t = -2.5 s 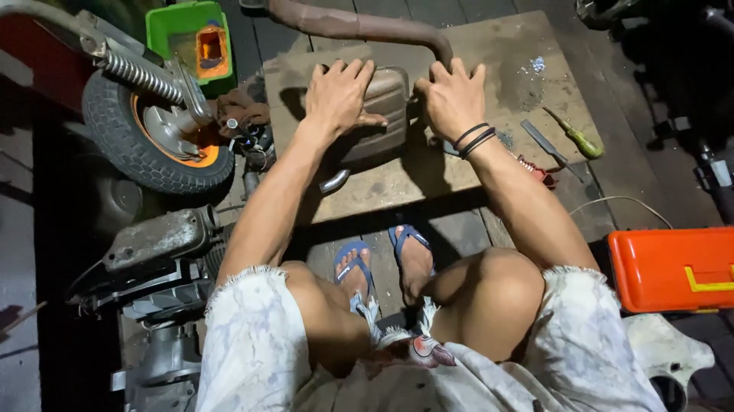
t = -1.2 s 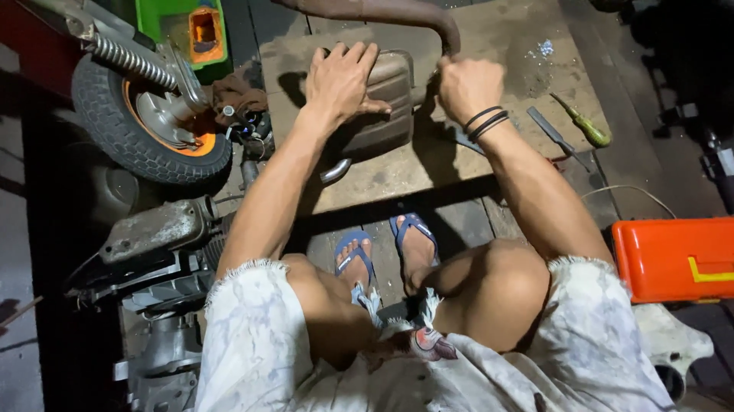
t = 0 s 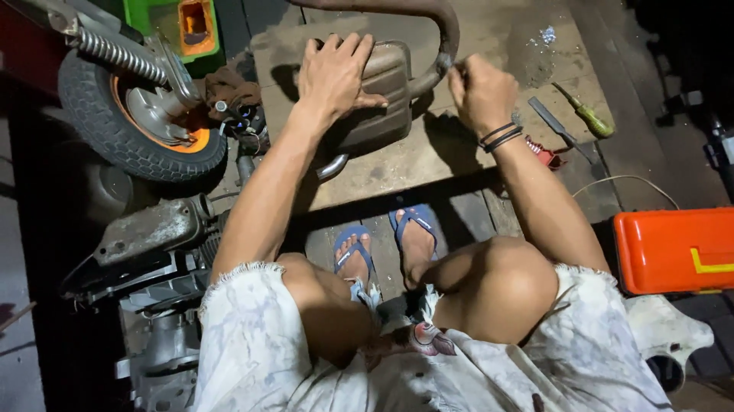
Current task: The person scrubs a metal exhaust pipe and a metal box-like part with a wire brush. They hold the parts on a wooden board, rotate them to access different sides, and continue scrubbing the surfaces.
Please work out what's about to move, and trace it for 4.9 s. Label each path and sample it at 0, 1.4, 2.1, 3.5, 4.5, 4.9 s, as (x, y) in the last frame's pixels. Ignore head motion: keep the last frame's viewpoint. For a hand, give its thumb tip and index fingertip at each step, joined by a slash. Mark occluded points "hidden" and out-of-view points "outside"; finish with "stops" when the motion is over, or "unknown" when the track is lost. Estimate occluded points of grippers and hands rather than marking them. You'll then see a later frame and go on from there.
small piece of sandpaper: (445, 63) hidden hidden hidden (437, 88) (454, 43)
right hand: (453, 63)/(462, 80) (429, 62)/(438, 64) (425, 55)/(435, 60) (439, 38)/(452, 40) (441, 85)/(436, 88) (464, 44)/(466, 48)

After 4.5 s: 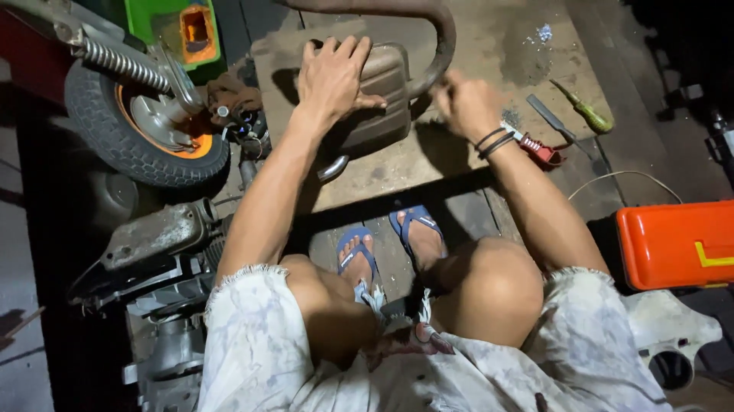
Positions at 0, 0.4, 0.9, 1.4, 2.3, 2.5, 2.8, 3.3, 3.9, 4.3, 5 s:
small piece of sandpaper: (437, 87) (453, 43) (446, 50) (447, 72) (465, 74) (485, 53) (438, 73) (426, 75) (418, 82) stops
right hand: (442, 84)/(437, 88) (463, 43)/(465, 47) (449, 53)/(464, 61) (441, 70)/(457, 72) (456, 73)/(456, 81) (479, 52)/(476, 45) (446, 82)/(447, 74) (423, 74)/(442, 75) (423, 79)/(425, 78) (420, 90)/(419, 84) (429, 85)/(423, 83)

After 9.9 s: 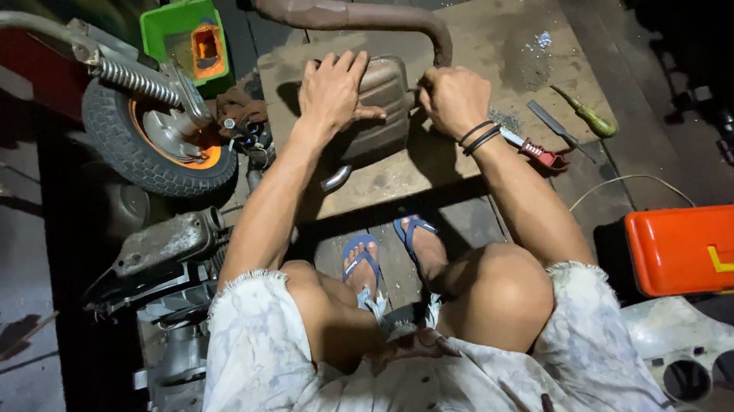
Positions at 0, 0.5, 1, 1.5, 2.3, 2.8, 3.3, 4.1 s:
small piece of sandpaper: (415, 93) (413, 89) (418, 90) (409, 103) (413, 112) (409, 111) (428, 113) (424, 109)
left hand: (388, 117)/(362, 53) (386, 116)/(362, 52) (385, 115)/(362, 51) (381, 109)/(357, 51) (380, 110)/(355, 49) (377, 104)/(358, 43) (373, 88)/(363, 34) (385, 100)/(370, 55)
right hand: (423, 85)/(433, 91) (418, 91)/(420, 91) (425, 96)/(425, 90) (409, 115)/(411, 106) (419, 121)/(421, 115) (411, 121)/(414, 118) (425, 121)/(431, 109) (432, 108)/(431, 111)

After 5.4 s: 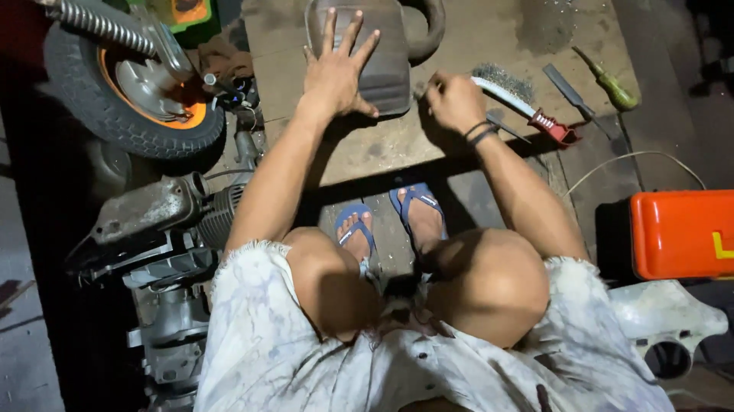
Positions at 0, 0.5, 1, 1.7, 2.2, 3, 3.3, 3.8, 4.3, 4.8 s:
small piece of sandpaper: (422, 92) (412, 105) (369, 113) (381, 107) (441, 44) (430, 94) (431, 94) (439, 86) (437, 101) (429, 107)
left hand: (375, 117)/(377, 29) (369, 114)/(375, 30) (342, 97)/(317, 92) (342, 92)/(322, 105) (325, 86)/(306, 75) (338, 105)/(317, 109) (337, 121)/(318, 97) (337, 113)/(312, 95) stops
right hand: (433, 86)/(431, 89) (413, 112)/(424, 115) (377, 114)/(390, 118) (384, 107)/(399, 108) (450, 47)/(462, 52) (433, 95)/(445, 87) (425, 99)/(444, 92) (435, 89)/(460, 97) (439, 109)/(446, 92) (429, 113)/(446, 111)

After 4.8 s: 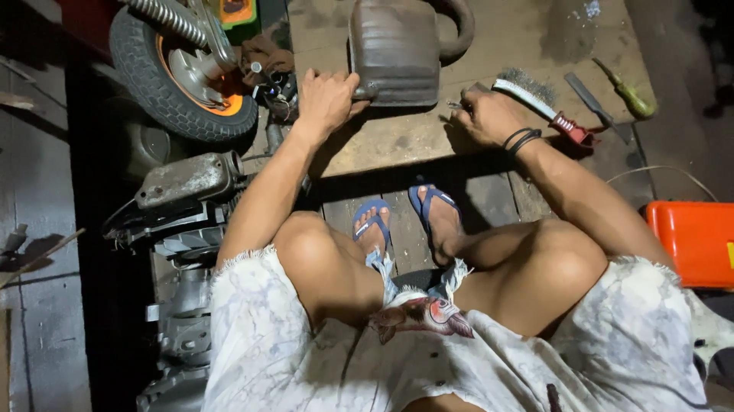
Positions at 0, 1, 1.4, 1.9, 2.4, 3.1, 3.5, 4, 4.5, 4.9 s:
small piece of sandpaper: (456, 105) (446, 106) (446, 110) (450, 109) (437, 111) (442, 105) (444, 96) (445, 97) (446, 103) (450, 106)
left hand: (368, 105)/(348, 87) (367, 100)/(372, 90) (364, 106)/(377, 96) (372, 102)/(365, 79) (370, 98)/(356, 91) (371, 99)/(353, 92) (372, 101)/(349, 94) stops
right hand: (457, 110)/(471, 111) (447, 113)/(461, 111) (446, 119)/(458, 117) (449, 113)/(455, 102) (444, 117)/(445, 108) (445, 111)/(450, 103) (445, 102)/(449, 94) (449, 104)/(456, 98) (453, 109)/(463, 106) (454, 109)/(461, 105)

